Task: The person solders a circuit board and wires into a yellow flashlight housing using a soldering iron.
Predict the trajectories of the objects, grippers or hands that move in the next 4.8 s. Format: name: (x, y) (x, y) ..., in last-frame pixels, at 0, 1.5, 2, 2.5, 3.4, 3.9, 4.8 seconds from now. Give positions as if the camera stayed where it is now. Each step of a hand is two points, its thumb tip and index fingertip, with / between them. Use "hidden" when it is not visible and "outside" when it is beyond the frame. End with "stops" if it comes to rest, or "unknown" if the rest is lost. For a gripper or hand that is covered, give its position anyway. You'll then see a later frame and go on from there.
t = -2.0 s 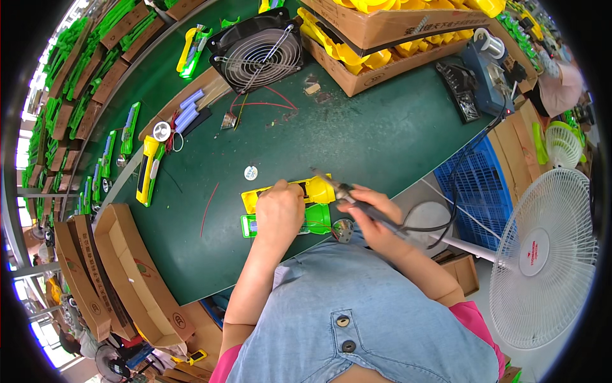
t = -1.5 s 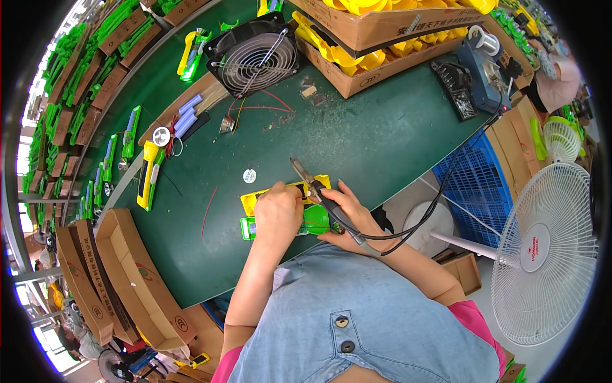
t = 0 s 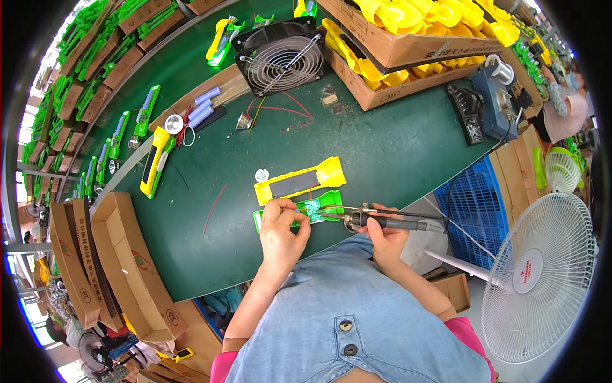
soldering iron: (381, 221) (380, 224) (384, 223) (382, 223) (385, 218) (415, 201) (428, 182)
yellow flashlight housing: (299, 182) (299, 182) (299, 182) (299, 182) (299, 182) (301, 180) (188, 45)
green flashlight half with circuit board: (300, 211) (299, 212) (299, 211) (300, 210) (301, 210) (303, 212) (198, 44)
left hand: (305, 221)/(303, 219) (263, 249)/(262, 238) (304, 227)/(310, 221) (306, 224)/(308, 221) (306, 223)/(309, 220) (274, 193)/(275, 183) (192, 104)/(169, 99)
right hand: (368, 221)/(372, 210) (371, 225)/(376, 213) (375, 222)/(379, 212) (370, 221)/(374, 213) (378, 216)/(379, 204) (406, 202)/(413, 187) (421, 174)/(427, 166)

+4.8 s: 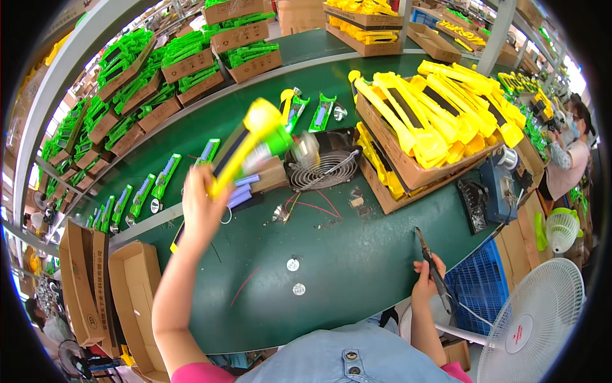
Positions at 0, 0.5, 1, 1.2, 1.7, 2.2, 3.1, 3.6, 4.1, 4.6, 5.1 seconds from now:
soldering iron: (432, 268) (432, 270) (451, 265) (474, 199) (460, 135) (390, 287) (373, 289) (363, 284) (364, 284) (382, 293) (378, 291)
yellow flashlight housing: (243, 146) (242, 119) (254, 130) stops
green flashlight half with circuit board: (258, 156) (250, 123) (264, 135) stops
green flashlight half with circuit board: (207, 155) (201, 153) (198, 151) (183, 157) (312, 313) (310, 311) (311, 316) stops
yellow flashlight housing: hidden hidden hidden hidden hidden (357, 265) (329, 291) (326, 291) (326, 291) (332, 292) (332, 292)
left hand: (233, 189)/(212, 181) (237, 132)/(221, 140) (206, 144)/(195, 121) (184, 141)/(173, 117) (291, 301)/(283, 299) (337, 308)/(341, 304) (300, 292)/(301, 290) (299, 292)/(301, 291) (298, 292)/(301, 290) stops
right hand: (427, 262)/(433, 254) (428, 268)/(437, 259) (446, 258)/(455, 252) (457, 195)/(474, 181) (439, 129)/(454, 106) (378, 290)/(389, 277) (363, 290)/(362, 283) (350, 287)/(349, 282) (354, 286)/(353, 281) (373, 302)/(383, 285) (363, 305)/(374, 281)

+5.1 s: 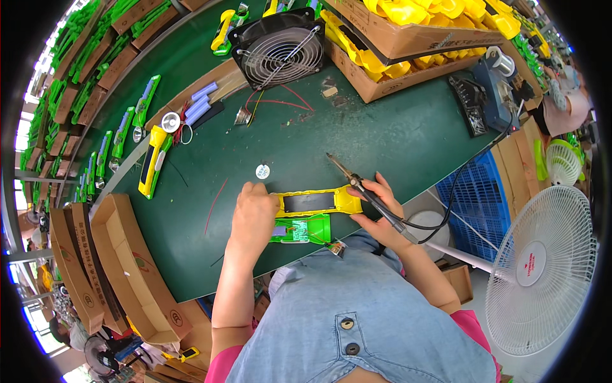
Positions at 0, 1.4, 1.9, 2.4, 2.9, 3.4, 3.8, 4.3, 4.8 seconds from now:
soldering iron: (370, 197) (376, 181) (372, 184) (379, 205) (333, 209) (348, 187) (370, 218) (379, 214) (374, 214)
green flashlight half with circuit board: (294, 230) (294, 230) (294, 230) (294, 230) (294, 230) (296, 213) stops
yellow flashlight housing: (317, 202) (295, 203) (296, 203) (295, 203) (294, 202) (298, 184) (299, 179) stops
left hand: (276, 205)/(276, 203) (305, 204)/(305, 204) (305, 204)/(305, 204) (302, 207)/(305, 206) (306, 204)/(305, 202) (307, 216)/(300, 209) (309, 218)/(306, 215) (303, 217)/(300, 217) (302, 216)/(300, 214)
right hand: (355, 216)/(364, 184) (365, 187)/(365, 177) (359, 191)/(360, 183) (364, 213)/(368, 198) (325, 245)/(331, 195) (335, 220)/(338, 172) (358, 226)/(363, 207) (367, 217)/(372, 203) (361, 217)/(367, 204)

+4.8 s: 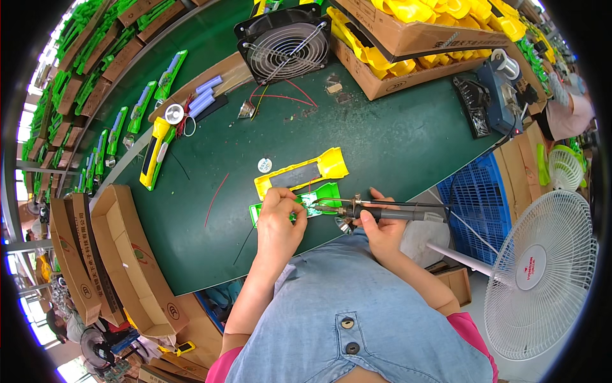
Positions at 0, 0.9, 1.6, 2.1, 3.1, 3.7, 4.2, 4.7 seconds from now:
soldering iron: (375, 212) (382, 211) (380, 218) (380, 215) (395, 203) (417, 183) (427, 174) (421, 178)
green flashlight half with circuit board: (297, 205) (297, 204) (295, 206) (296, 205) (295, 204) (298, 206) (281, 171) (196, 41)
yellow flashlight housing: (301, 174) (301, 174) (301, 174) (301, 174) (301, 174) (299, 178) (265, 148) (184, 43)
left hand: (302, 211)/(300, 209) (303, 209)/(301, 205) (298, 226)/(304, 217) (302, 222)/(306, 213) (302, 223)/(308, 213) (258, 195)/(257, 180) (247, 189)/(218, 179) (190, 51)/(176, 56)
right hand: (362, 214)/(368, 201) (375, 215)/(380, 201) (369, 217)/(374, 206) (366, 218)/(372, 206) (386, 205)/(389, 192) (409, 177)/(414, 168) (419, 163)/(423, 153) (417, 171)/(421, 163)

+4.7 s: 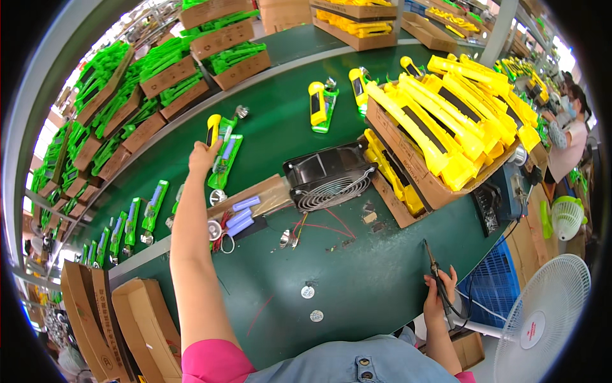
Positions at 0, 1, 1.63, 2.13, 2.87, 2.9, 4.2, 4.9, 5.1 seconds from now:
soldering iron: (440, 284) (509, 151) (522, 201) (404, 304) (390, 303) (390, 303) (407, 303) stops
green flashlight half with circuit board: (225, 132) (267, 180) stops
yellow flashlight housing: (212, 132) (261, 198) stops
green flashlight half with circuit board: (180, 197) (251, 287) (339, 337) (341, 348) stops
yellow flashlight housing: hidden hidden (450, 172) (363, 298) (350, 311) (350, 311) (357, 314) stops
left hand: (218, 142)/(203, 145) (213, 284)/(203, 279) (338, 335)/(339, 332) (347, 324)/(348, 319) (326, 317)/(326, 316) (326, 317)/(326, 316) (323, 317)/(324, 317) (322, 318)/(324, 317) (336, 330)/(339, 326)
right hand: (436, 278)/(440, 272) (488, 140)/(509, 118) (493, 207)/(498, 188) (394, 309)/(400, 296) (381, 306)/(378, 301) (380, 306)/(378, 301) (392, 318)/(404, 296) stops

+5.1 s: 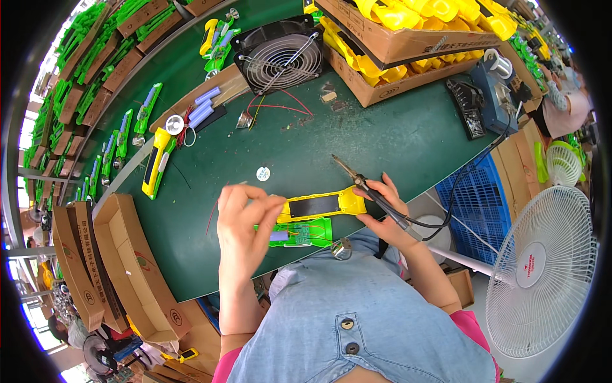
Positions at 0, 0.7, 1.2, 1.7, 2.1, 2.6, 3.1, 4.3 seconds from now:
soldering iron: (374, 195) (354, 198) (373, 182) (369, 187) (377, 192) (335, 213) (338, 206) (371, 221)
yellow flashlight housing: (320, 206) (298, 206) (297, 207) (297, 208) (297, 207) (295, 205) (297, 198) (296, 188)
left hand: (288, 215)/(290, 208) (309, 217)/(312, 211) (307, 210)/(307, 209) (306, 210)/(307, 210) (305, 211)/(305, 211) (306, 211)/(306, 208) (302, 232)/(300, 227) unknown
right hand: (361, 216)/(369, 184) (344, 216)/(349, 184) (365, 188)/(364, 179) (359, 192)/(358, 183) (367, 196)/(368, 189) (325, 247)/(332, 201) (333, 234)/(334, 193) (361, 220)/(362, 212)

